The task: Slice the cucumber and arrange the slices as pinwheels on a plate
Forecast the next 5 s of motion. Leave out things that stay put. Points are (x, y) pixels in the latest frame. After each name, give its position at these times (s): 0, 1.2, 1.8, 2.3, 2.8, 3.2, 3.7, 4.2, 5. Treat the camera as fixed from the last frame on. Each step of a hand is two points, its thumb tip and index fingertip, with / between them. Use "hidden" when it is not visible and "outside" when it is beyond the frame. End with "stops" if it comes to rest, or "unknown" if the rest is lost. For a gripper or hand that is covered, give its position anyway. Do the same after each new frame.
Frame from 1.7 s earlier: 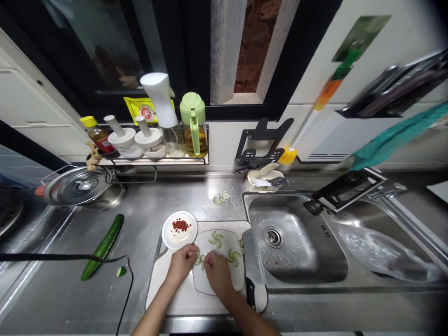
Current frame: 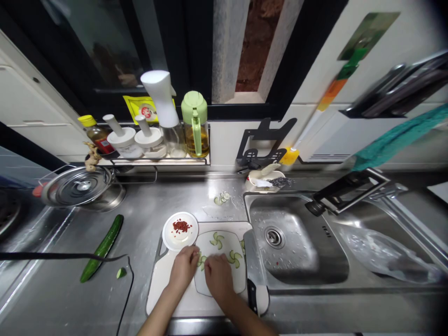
left hand: (196, 254)/(199, 253) (175, 233)/(177, 236) (194, 260)/(196, 266) (199, 263)/(200, 271) (199, 263)/(200, 271) (198, 264)/(199, 269) (175, 239)/(177, 239) (174, 228)/(175, 230) (210, 241)/(214, 242)
right hand: (210, 263)/(206, 268) (239, 281)/(234, 286) (227, 275)/(224, 281) (210, 270)/(202, 265) (209, 269)/(202, 265) (210, 267)/(202, 260) (221, 267)/(213, 265) (222, 270)/(215, 269) (228, 256)/(221, 252)

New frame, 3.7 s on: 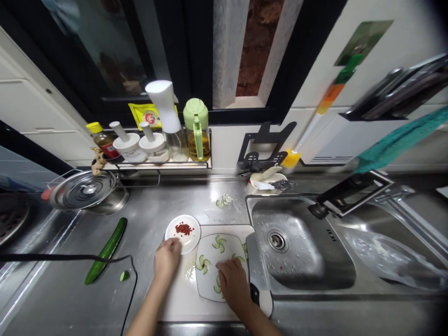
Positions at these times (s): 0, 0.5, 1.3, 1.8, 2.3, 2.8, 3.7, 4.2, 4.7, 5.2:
left hand: (177, 242)/(179, 242) (176, 231)/(177, 233) (212, 244)/(216, 246) (216, 244)/(219, 249) (216, 244)/(219, 249) (216, 244)/(220, 247) (179, 236)/(181, 239) (179, 234)/(180, 238) (199, 249)/(200, 254) (234, 263)/(235, 269)
right hand: (223, 271)/(216, 269) (224, 274)/(217, 273) (231, 259)/(224, 256) (227, 253)/(221, 246) (226, 252)/(220, 245) (227, 252)/(220, 245) (229, 264)/(221, 259) (230, 266)/(223, 262) (247, 273)/(238, 269) (249, 275)/(241, 269)

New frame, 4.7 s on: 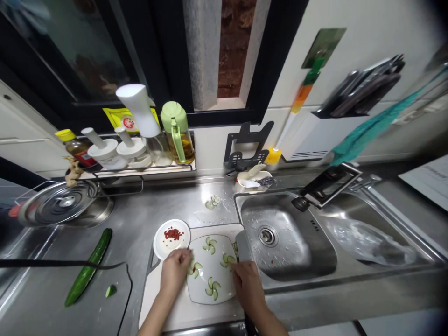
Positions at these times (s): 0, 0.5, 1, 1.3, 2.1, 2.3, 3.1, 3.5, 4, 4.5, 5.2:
left hand: (189, 253)/(190, 257) (224, 262)/(225, 268) (225, 263)/(227, 271) (225, 264)/(228, 270) (220, 267)/(224, 269) (219, 268)/(223, 271) (220, 265)/(224, 266) (223, 265)/(228, 265) (224, 265)/(230, 267) (221, 262)/(227, 262) (188, 250)/(191, 251)
right hand: (237, 271)/(228, 267) (239, 273)/(232, 267) (236, 271)/(228, 263) (235, 270)/(227, 264) (238, 270)/(231, 264) (233, 270)/(230, 272) (233, 265)/(230, 268) (232, 265)/(230, 268) (233, 266)/(231, 268) (232, 264)/(230, 267) (235, 272)/(234, 275)

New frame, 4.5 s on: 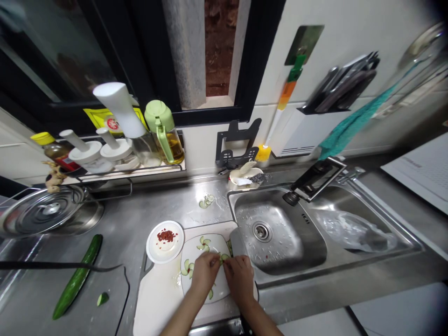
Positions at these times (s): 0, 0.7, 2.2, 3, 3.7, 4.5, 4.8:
left hand: (215, 260)/(221, 259) (181, 251)/(185, 251) (195, 281)/(195, 289) (203, 290)/(205, 297) stops
right hand: (226, 262)/(225, 265) (229, 269)/(228, 272) (215, 285)/(208, 282) (215, 280)/(213, 290) stops

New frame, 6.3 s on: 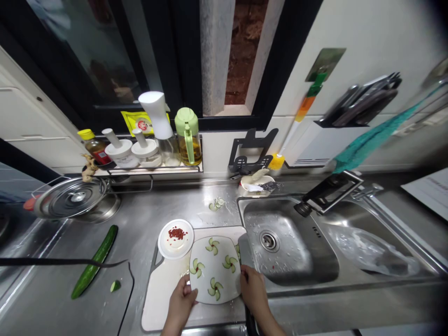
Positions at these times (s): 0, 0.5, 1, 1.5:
white square plate: (214, 269) (213, 259) (213, 250) (213, 249)
left hand: (201, 286)/(196, 277) (195, 276)/(192, 264) (194, 266)/(192, 256) (194, 266)/(192, 255)
right hand: (243, 275)/(236, 271) (241, 263)/(236, 262) (235, 261)/(242, 250) (232, 262)/(240, 245)

